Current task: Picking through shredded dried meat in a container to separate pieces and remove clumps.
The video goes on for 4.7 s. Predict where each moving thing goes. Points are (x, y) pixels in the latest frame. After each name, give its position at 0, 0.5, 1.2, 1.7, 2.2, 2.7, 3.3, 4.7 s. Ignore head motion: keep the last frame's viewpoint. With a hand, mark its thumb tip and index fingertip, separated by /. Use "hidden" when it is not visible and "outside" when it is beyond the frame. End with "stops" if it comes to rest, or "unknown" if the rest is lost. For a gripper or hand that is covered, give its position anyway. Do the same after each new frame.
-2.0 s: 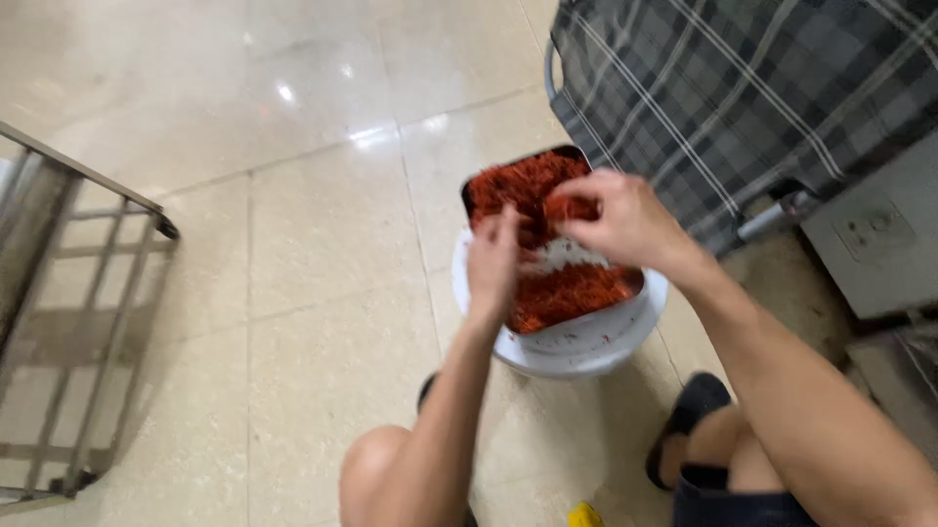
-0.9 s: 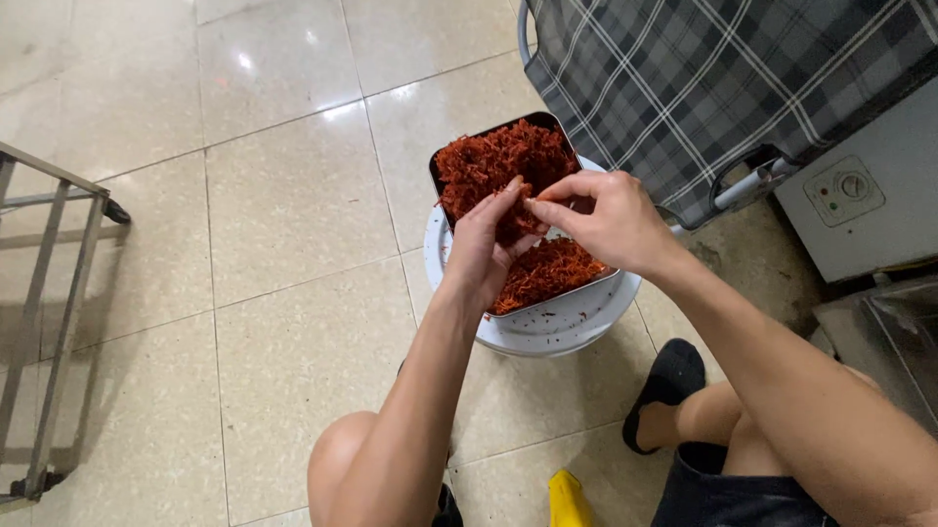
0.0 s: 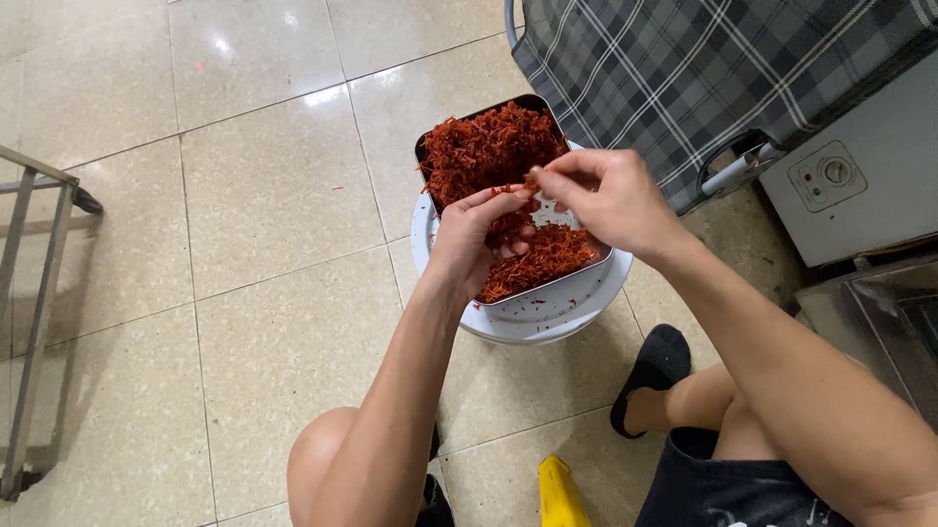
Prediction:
clump of red shredded dried meat: (511, 217) (512, 214) (510, 210) (509, 206) (502, 199) (504, 202) (507, 200) (517, 181)
left hand: (517, 193)/(527, 189) (517, 196)/(528, 191) (511, 192)/(521, 183) (513, 187)/(528, 182) (500, 173)/(516, 177) (514, 184)/(519, 175) (504, 180)/(517, 179) (506, 175)/(513, 178)
right hand: (543, 177)/(539, 178) (551, 166)/(552, 176) (547, 162)/(545, 171) (540, 162)/(537, 169) (548, 182)/(540, 161) (540, 182)/(535, 165) (542, 172)/(536, 162) (545, 161)/(540, 157)

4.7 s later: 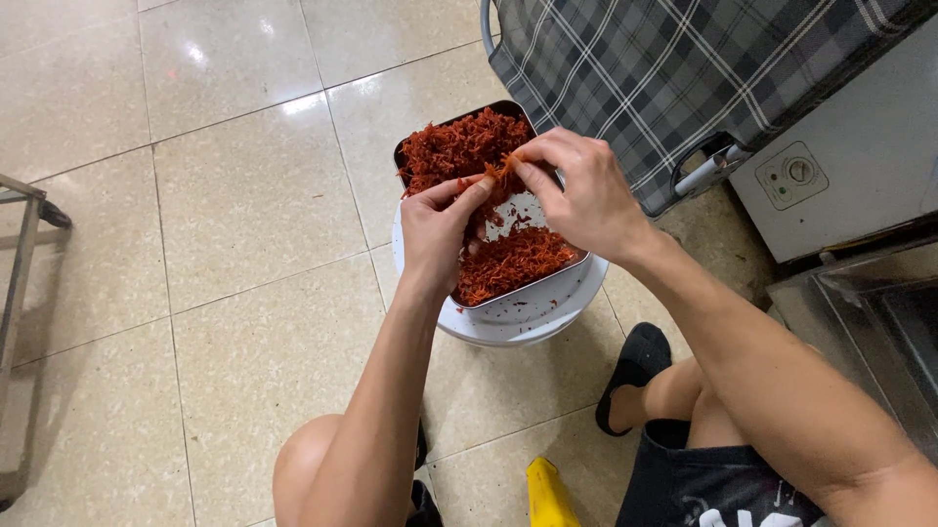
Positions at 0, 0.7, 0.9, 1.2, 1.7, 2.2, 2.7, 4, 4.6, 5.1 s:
clump of red shredded dried meat: (495, 186) (467, 200) (482, 194) (490, 191) (493, 190) (485, 195) (492, 191) (483, 199) (485, 230) (497, 225)
left hand: (484, 180)/(492, 183) (468, 179)/(475, 179) (476, 182)/(484, 180) (495, 188)/(501, 188) (493, 187)/(497, 186) (488, 187)/(491, 188) (496, 187)/(498, 188) (485, 190)/(492, 193) (473, 196)/(498, 213) (486, 194)/(510, 220)
right hand: (522, 166)/(517, 162) (561, 126)/(552, 124) (532, 159)/(528, 155) (511, 181)/(509, 176) (523, 175)/(517, 171) (528, 149)/(528, 145) (517, 188)/(511, 181) (534, 159)/(533, 155) (536, 214)/(523, 205) (510, 221)/(504, 204)

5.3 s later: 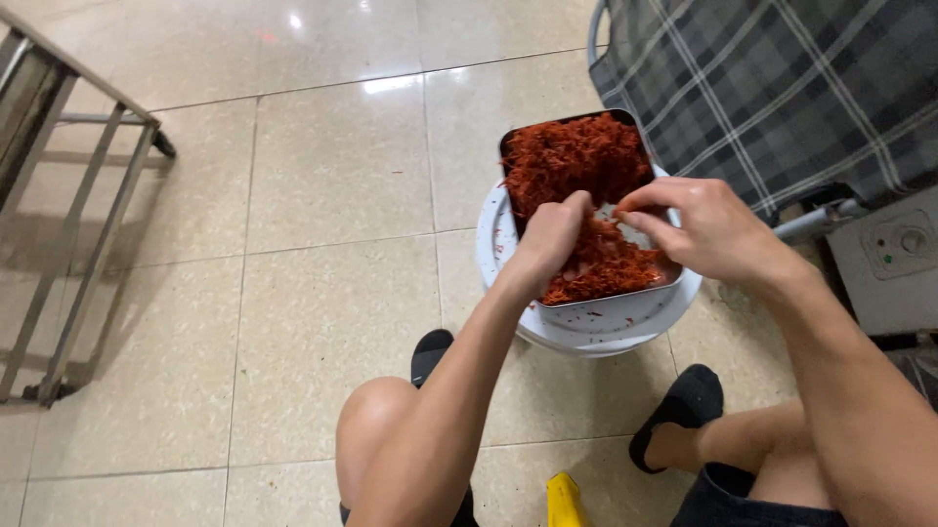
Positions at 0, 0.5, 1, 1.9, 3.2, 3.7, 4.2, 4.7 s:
clump of red shredded dried meat: (589, 234) hidden hidden (498, 199) (508, 201) (511, 207) (516, 203) (523, 205)
left hand: (580, 200)/(594, 228) (600, 218)/(608, 222) (636, 180)/(639, 198) (491, 185)/(500, 184) (512, 196)/(516, 193) (504, 173)/(536, 194) (516, 179)/(539, 174) (527, 186)/(540, 183)
right hand: (630, 221)/(618, 209) (606, 210)/(602, 189) (655, 240)/(654, 236) (541, 185)/(538, 189) (564, 184)/(565, 177) (549, 196)/(547, 180) (546, 192)/(545, 187) (568, 173)/(568, 170)

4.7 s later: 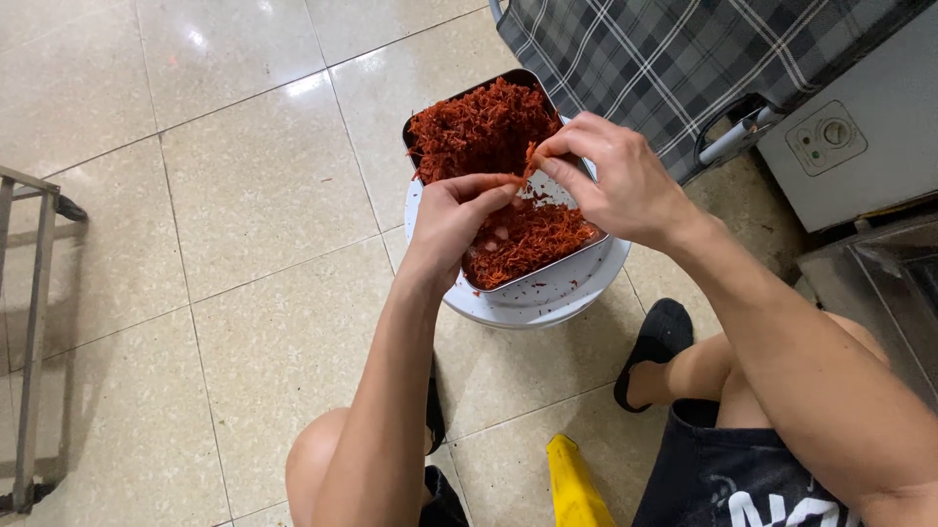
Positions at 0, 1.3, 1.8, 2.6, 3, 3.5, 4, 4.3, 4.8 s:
left hand: (506, 187)/(517, 179) (477, 179)/(522, 181) (487, 188)/(515, 163) (475, 185)/(506, 158) (476, 181)/(513, 165) (490, 182)/(512, 167) (498, 179)/(509, 177) (500, 181)/(508, 179) (494, 180)/(500, 178)
right hand: (548, 165)/(546, 159) (546, 180)/(532, 163) (539, 186)/(535, 178) (526, 203)/(517, 190) (536, 186)/(528, 176) (540, 169)/(530, 163) (538, 173)/(529, 166) (540, 170)/(535, 155) (545, 160)/(541, 151)

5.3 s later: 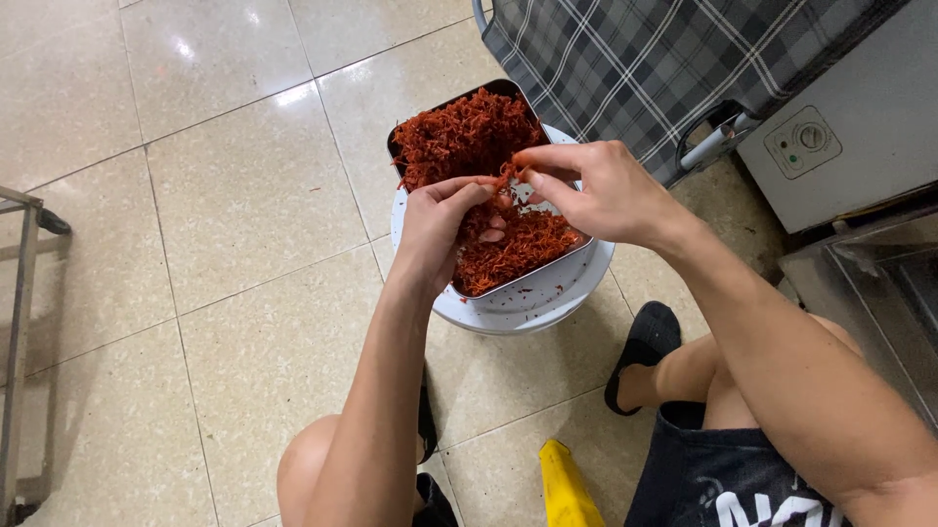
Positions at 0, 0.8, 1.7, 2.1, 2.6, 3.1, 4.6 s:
left hand: (485, 185)/(499, 182) (478, 183)/(492, 183) (483, 189)/(502, 190) (463, 178)/(500, 178) (474, 191)/(504, 176) (473, 190)/(499, 171) (491, 186)/(509, 181)
right hand: (534, 177)/(521, 157) (533, 172)/(525, 159) (514, 193)/(508, 181) (524, 195)/(516, 179) (525, 179)/(522, 172) (523, 178)/(524, 173) (529, 177)/(520, 166)

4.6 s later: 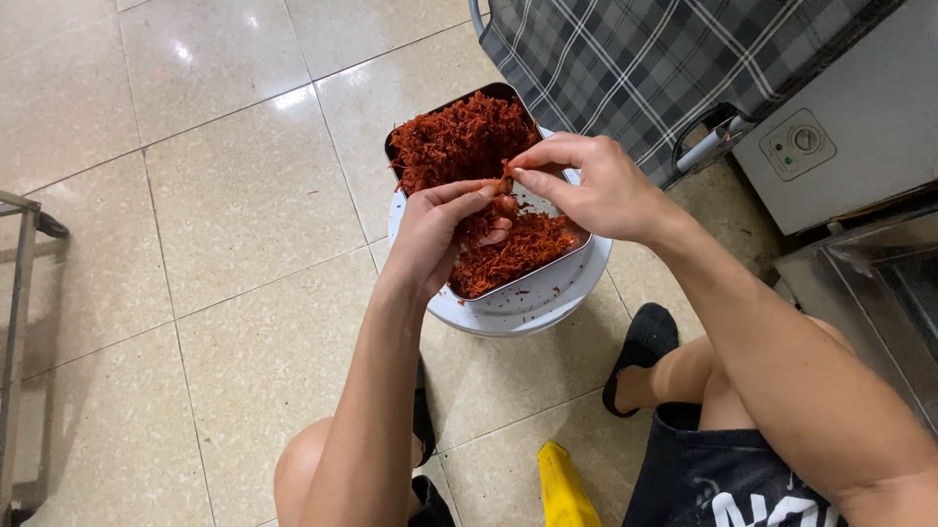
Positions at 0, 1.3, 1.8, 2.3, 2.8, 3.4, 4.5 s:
left hand: (485, 188)/(502, 183) (493, 193)/(506, 195) (502, 201)/(510, 202) (501, 195)/(503, 191) (495, 193)/(496, 188) (499, 191)/(501, 187) (479, 193)/(493, 190)
right hand: (522, 179)/(513, 169) (515, 192)/(510, 184) (518, 201)/(514, 194) (524, 197)/(518, 191) (520, 193)/(514, 185) (521, 194)/(514, 185) (514, 203)/(508, 188)

